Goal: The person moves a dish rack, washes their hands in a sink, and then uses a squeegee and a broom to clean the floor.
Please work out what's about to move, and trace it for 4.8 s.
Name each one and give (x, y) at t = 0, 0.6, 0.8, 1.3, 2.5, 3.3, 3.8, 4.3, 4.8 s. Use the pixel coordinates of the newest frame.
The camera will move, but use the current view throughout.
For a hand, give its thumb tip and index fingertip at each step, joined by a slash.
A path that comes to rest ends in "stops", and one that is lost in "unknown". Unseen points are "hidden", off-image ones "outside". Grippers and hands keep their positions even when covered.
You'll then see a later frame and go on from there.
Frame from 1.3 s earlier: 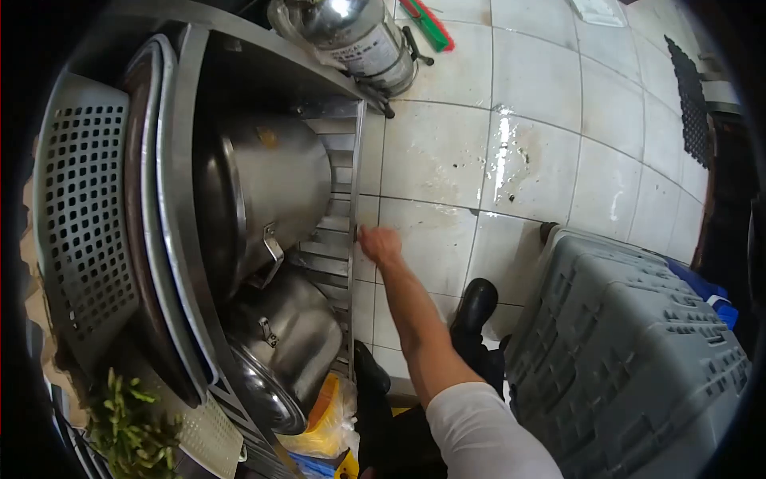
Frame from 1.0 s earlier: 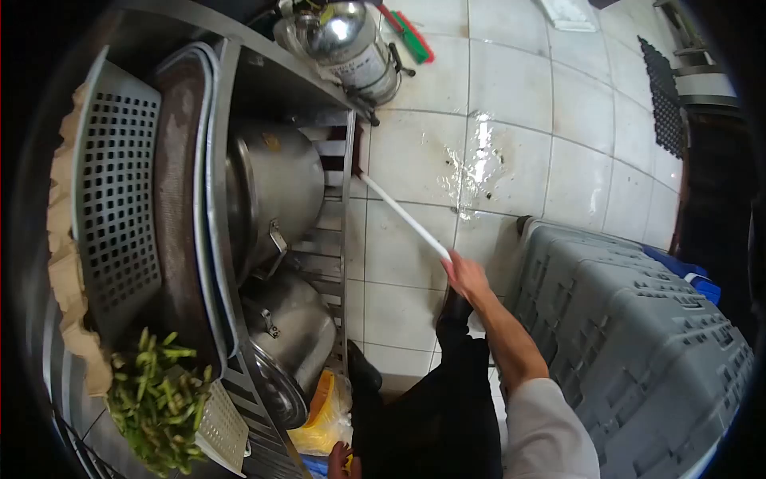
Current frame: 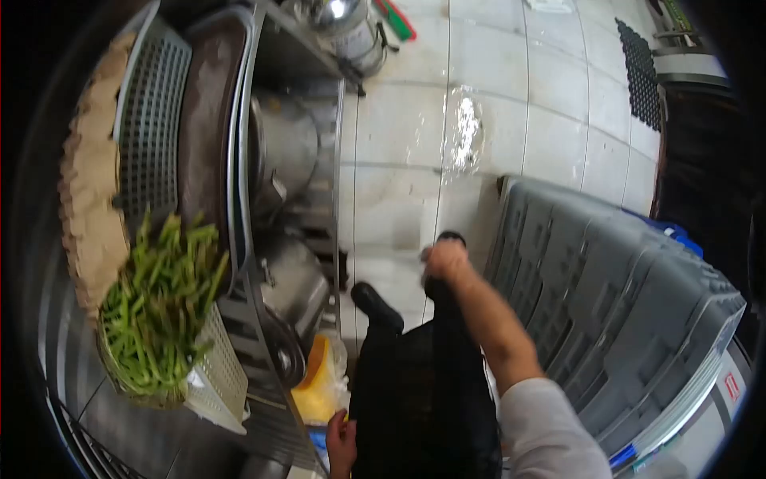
dark red floor squeegee with white handle: (377, 255) (374, 277) (375, 236) (453, 248) (472, 90) (537, 40) outside outside (653, 144)
red-handled broom with green head: (393, 17) (393, 17) (393, 17) (393, 17) (393, 17) outside outside outside outside
left hand: (350, 422)/(341, 411) (351, 418)/(346, 408) (355, 426)/(354, 418) (360, 407)/(360, 399) outside unknown
right hand: (433, 257)/(438, 259) (389, 310)/(394, 315) (363, 263)/(360, 272) (477, 311)/(479, 293) (466, 173)/(471, 164) (562, 95)/(555, 95) (508, 17)/(507, 25) outside/(488, 3) (630, 162)/(629, 163)

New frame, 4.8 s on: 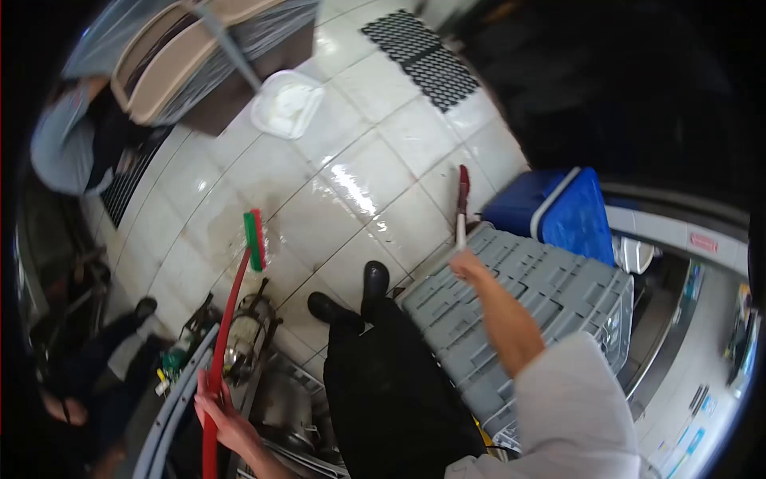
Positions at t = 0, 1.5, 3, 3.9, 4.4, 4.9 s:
dark red floor squeegee with white handle: (462, 210) (412, 108) (315, 91) (398, 44) (400, 57) (263, 181)
red-handled broom with green head: (220, 353) (247, 225) (141, 58) (156, 29) (150, 62) (158, 53)
left hand: (196, 395)/(202, 376) (174, 261)/(202, 263) (151, 27)/(150, 39) outside (156, 29)/(128, 48) (367, 291)/(350, 305)
right hand: (450, 260)/(450, 261) (396, 162)/(410, 150) (370, 99)/(373, 102) (434, 78)/(432, 70) (466, 73)/(451, 71) (297, 209)/(301, 208)

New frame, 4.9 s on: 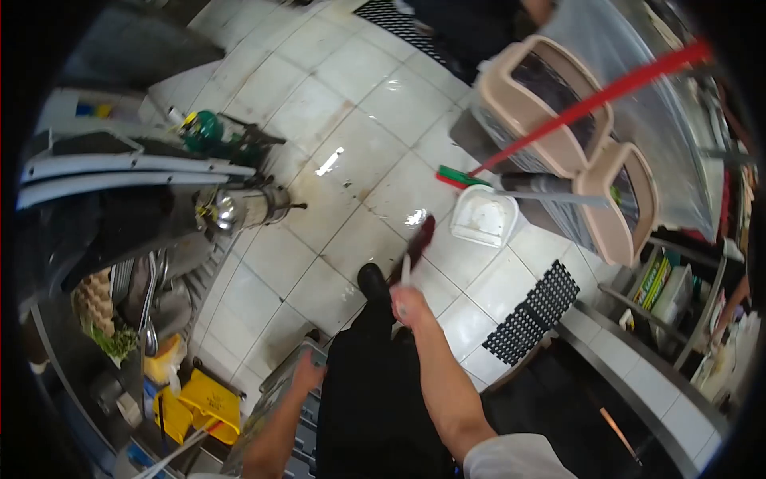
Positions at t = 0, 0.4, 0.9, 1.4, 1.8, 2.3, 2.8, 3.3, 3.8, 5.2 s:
dark red floor squeegee with white handle: (412, 254) (346, 217) (303, 161) (277, 172) (333, 194) (324, 190) (331, 173) (222, 271) (233, 272) (258, 290)
silver fire extinguisher on stand: (249, 207) (249, 207) (249, 207) (250, 207) (257, 209) (264, 245) (315, 284) (354, 330) (345, 329) (347, 341)
left hand: (327, 364)/(310, 345) (322, 395)/(310, 383) (350, 373)/(340, 369) (187, 208)/(178, 211) (204, 206)/(201, 210) (231, 267)/(227, 265) (305, 321)/(301, 320) (345, 370)/(344, 375) (332, 361)/(330, 362) (345, 374)/(334, 373)
right hand: (387, 295)/(390, 300) (377, 269)/(384, 273) (357, 186)/(358, 196) (326, 213)/(326, 203) (367, 262)/(379, 235) (368, 254)/(378, 228) (392, 216)/(395, 194) (261, 264)/(265, 263) (255, 261)/(258, 258) (282, 266)/(286, 267)

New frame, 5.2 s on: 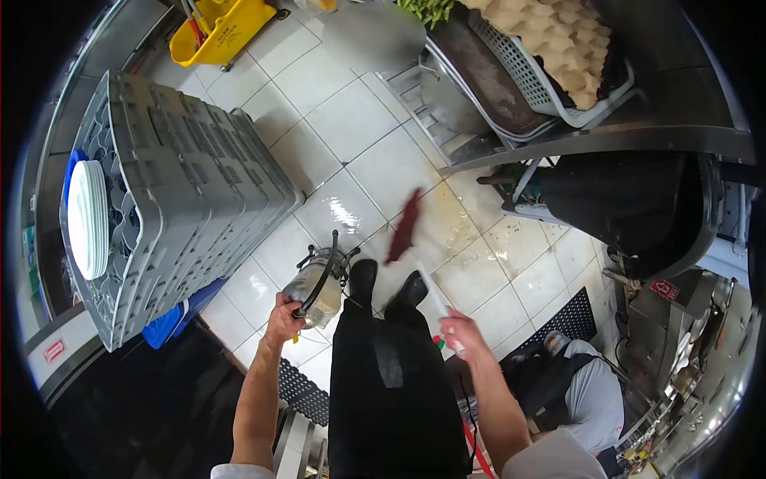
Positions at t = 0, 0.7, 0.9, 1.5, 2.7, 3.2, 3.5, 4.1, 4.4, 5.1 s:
dark red floor squeegee with white handle: (414, 251) (497, 231) (457, 266) (521, 286) (555, 286) (612, 224) (603, 202) (619, 186) (619, 192) (596, 182)
silver fire extinguisher on stand: (318, 287) (318, 284) (320, 283) (342, 291) (498, 246) (520, 233) stops
green fire extinguisher on stand: (561, 194) (561, 194) (561, 194) (561, 194) (561, 194) (561, 194) (561, 194) (562, 188) (569, 202) (555, 265)
left hand: (302, 319)/(300, 303) (302, 320)/(303, 309) (305, 315)/(304, 304) (329, 313)/(326, 303) (507, 257)/(501, 242) (529, 243)/(522, 228) (590, 256)/(590, 234) (581, 204)/(579, 194) (592, 217)/(588, 211) (573, 298)/(568, 288)
right hand: (445, 317)/(440, 314) (478, 266)/(478, 265) (470, 320)/(470, 318) (502, 323)/(505, 319) (531, 334)/(536, 326) (594, 280)/(601, 267) (589, 245)/(593, 237) (616, 232)/(617, 222) (627, 237)/(626, 226) (610, 209)/(606, 208)

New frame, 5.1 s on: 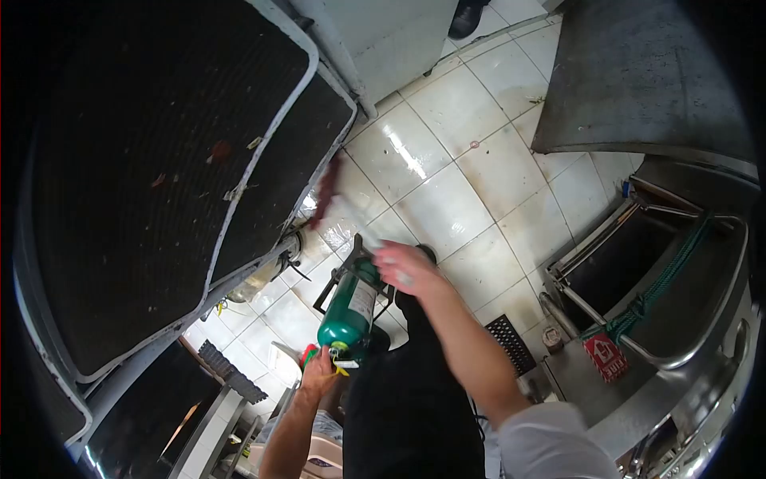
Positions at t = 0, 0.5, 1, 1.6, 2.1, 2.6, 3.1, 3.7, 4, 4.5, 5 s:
dark red floor squeegee with white handle: (339, 206) (383, 181) (451, 148) (439, 133) (507, 140) (515, 144) (510, 177) (507, 172) (536, 140) (521, 98) (542, 30)
green fire extinguisher on stand: (351, 308) (349, 307) (351, 307) (360, 267) (365, 269) (361, 225) (359, 169) (373, 157) (373, 155) (376, 144) (376, 144)
left hand: (334, 360)/(327, 347) (333, 363)/(330, 349) (334, 358)/(332, 352) (332, 320)/(333, 309) (351, 315)/(346, 306) (331, 266)/(332, 258) (325, 194)/(323, 185) (340, 187)/(334, 184) (342, 186)/(330, 164) (359, 288)/(334, 264) (348, 256)/(336, 242)
right hand: (379, 248)/(379, 244) (419, 239)/(421, 238) (485, 192)/(488, 198) (466, 179)/(465, 182) (523, 221)/(519, 224) (540, 186)/(535, 188) (528, 257)/(533, 242) (534, 231)/(532, 222) (530, 222)/(536, 205) (532, 154)/(529, 151) (523, 48)/(523, 53)

